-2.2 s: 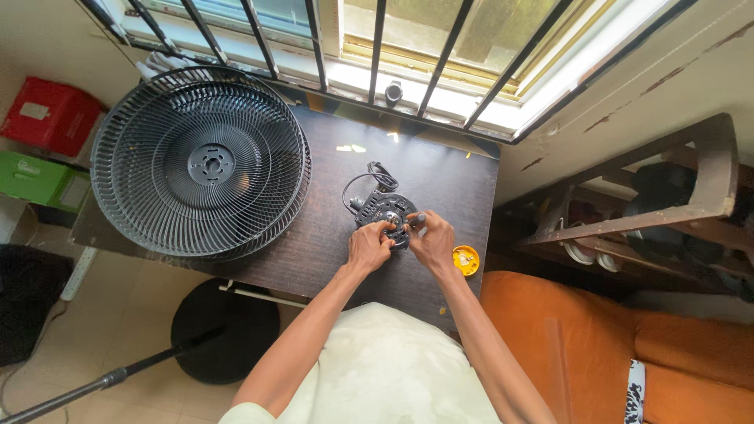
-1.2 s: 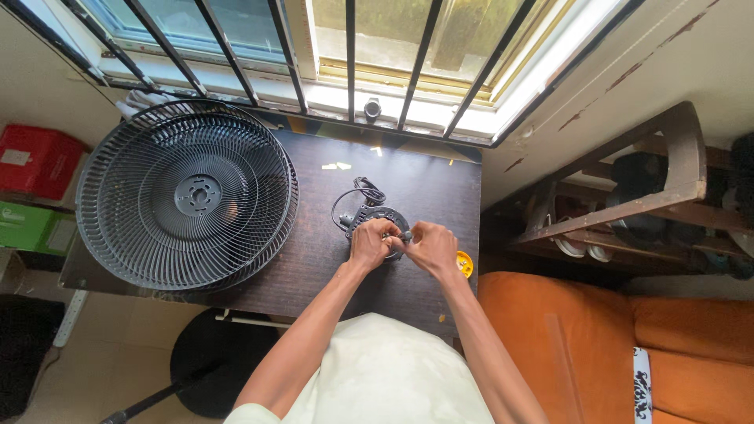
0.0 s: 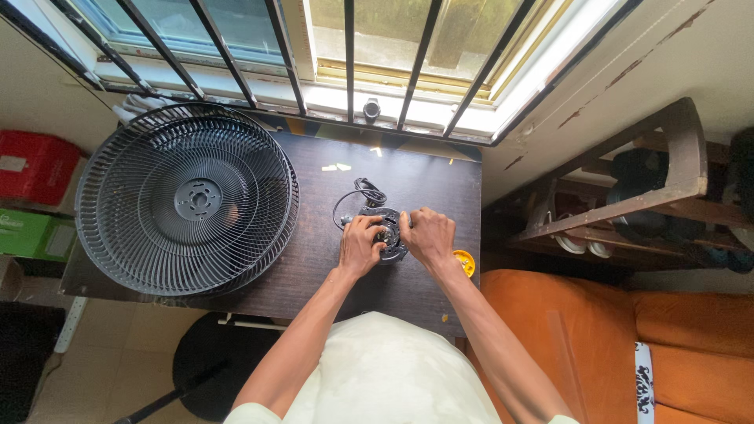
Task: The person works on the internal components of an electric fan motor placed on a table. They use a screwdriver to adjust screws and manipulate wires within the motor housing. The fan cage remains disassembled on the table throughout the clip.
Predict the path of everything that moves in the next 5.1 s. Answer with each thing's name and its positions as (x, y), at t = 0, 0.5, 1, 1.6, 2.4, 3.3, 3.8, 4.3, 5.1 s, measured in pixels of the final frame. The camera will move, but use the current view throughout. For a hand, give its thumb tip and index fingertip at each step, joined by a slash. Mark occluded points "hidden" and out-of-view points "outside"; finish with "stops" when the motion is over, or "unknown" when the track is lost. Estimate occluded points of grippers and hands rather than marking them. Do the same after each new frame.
left hand: (382, 246)/(384, 230) (395, 262)/(377, 213) (392, 260)/(371, 218) (392, 259)/(373, 216) (382, 240)/(384, 229) stops
right hand: (403, 214)/(414, 224) (404, 230)/(394, 209) (398, 224)/(396, 216) (408, 227)/(401, 197) (402, 222)/(414, 210) (401, 225)/(412, 206) (398, 220)/(405, 211) (403, 230)/(403, 206) (404, 232)/(405, 211)

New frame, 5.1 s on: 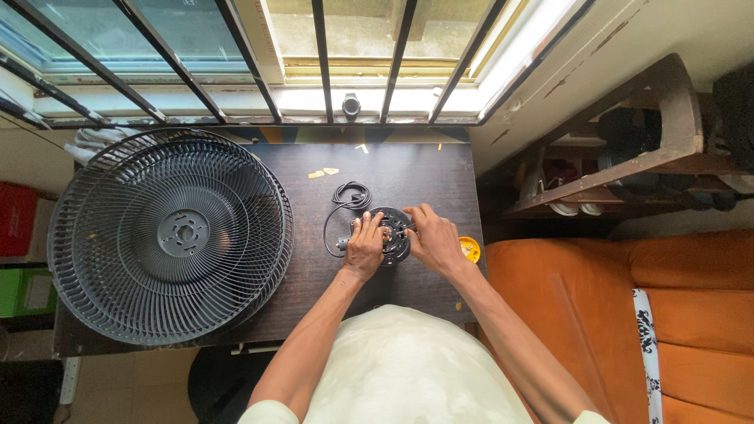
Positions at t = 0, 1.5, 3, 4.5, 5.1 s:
black-handled screwdriver: (408, 230) (405, 231) (418, 227) (427, 225) (417, 214)
left hand: (379, 240)/(383, 230) (377, 241)/(380, 229) (387, 265)/(371, 210) (362, 264)/(337, 260) (375, 244)/(373, 250)
right hand: (409, 232)/(407, 211) (405, 230)/(401, 209) (406, 230)/(411, 223) (422, 227)/(414, 217) (409, 216)/(404, 209)

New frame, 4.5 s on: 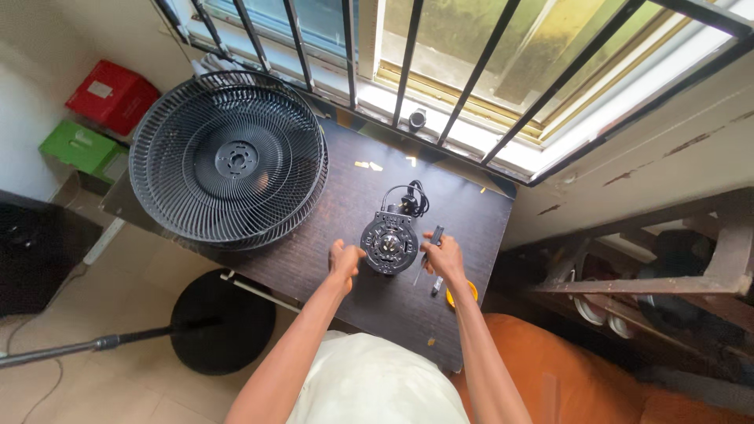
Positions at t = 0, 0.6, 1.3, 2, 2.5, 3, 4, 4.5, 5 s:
black fan motor with cord: (390, 243) (393, 237) (398, 226) stops
black-handled screwdriver: (431, 247) (426, 233) (420, 264) (431, 227) (430, 228) (419, 225) stops
left hand: (359, 255)/(342, 242) (377, 241)/(375, 247) (380, 215)/(377, 195) (388, 240)/(395, 231) (388, 239)/(395, 231) (387, 231)/(389, 218) (393, 243)/(395, 216) stops
right hand: (425, 246)/(423, 235) (419, 231)/(418, 223) (421, 256)/(415, 259) (415, 225)/(420, 223) (416, 225)/(421, 223) (407, 223)/(426, 217) (413, 220)/(421, 202) (414, 214)/(425, 212) (413, 218)/(423, 208)

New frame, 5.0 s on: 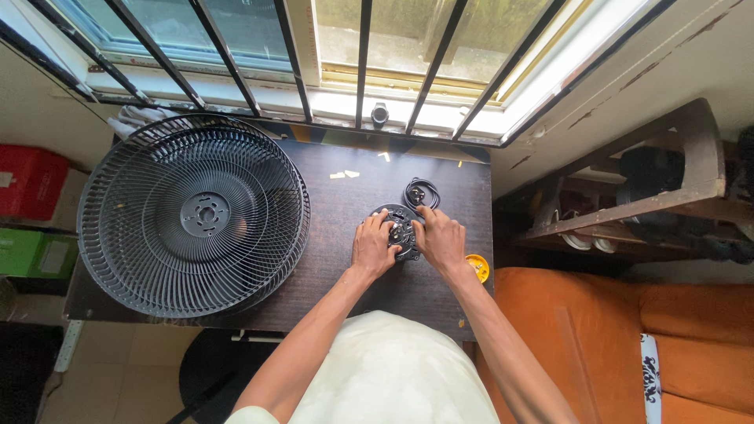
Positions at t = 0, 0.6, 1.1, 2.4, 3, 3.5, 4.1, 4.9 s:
left hand: (399, 251)/(391, 223) (398, 251)/(391, 223) (398, 251)/(390, 223) (398, 251)/(391, 223) (394, 241)/(393, 225) (386, 233)/(387, 227) stops

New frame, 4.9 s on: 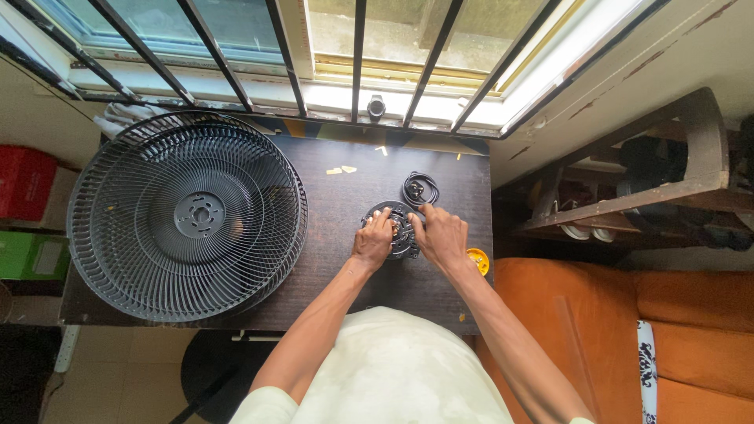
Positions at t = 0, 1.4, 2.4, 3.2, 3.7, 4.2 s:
black-handled screwdriver: (418, 220) (428, 224) (441, 261) stops
left hand: (391, 231)/(389, 224) (392, 234)/(389, 221) (401, 252)/(389, 218) stops
right hand: (412, 217)/(422, 209) (421, 228)/(426, 206) (424, 262)/(432, 272) (488, 266)/(492, 268) (473, 276)/(475, 269) (474, 272)/(476, 267)

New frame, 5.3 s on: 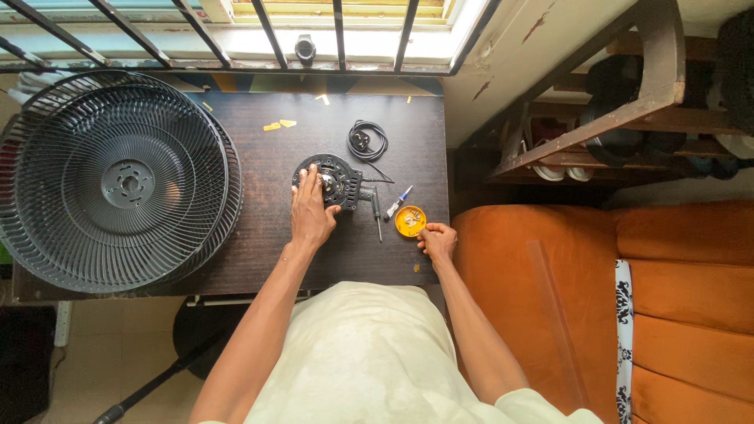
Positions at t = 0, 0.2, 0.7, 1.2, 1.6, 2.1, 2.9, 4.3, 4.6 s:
left hand: (337, 207)/(316, 174) (337, 206)/(317, 173) (338, 206)/(317, 173) (338, 206)/(318, 173) (338, 207)/(318, 174) (338, 207)/(318, 174) (336, 209)/(316, 176) (320, 218)/(322, 218) (320, 212)/(321, 212)
right hand: (422, 230)/(425, 227) (421, 229)/(425, 226) (420, 229)/(424, 227) (422, 229)/(424, 220) (417, 230)/(418, 215) (417, 227)/(419, 219) (415, 223)/(417, 219) (331, 219)/(332, 220) (329, 213)/(331, 214)

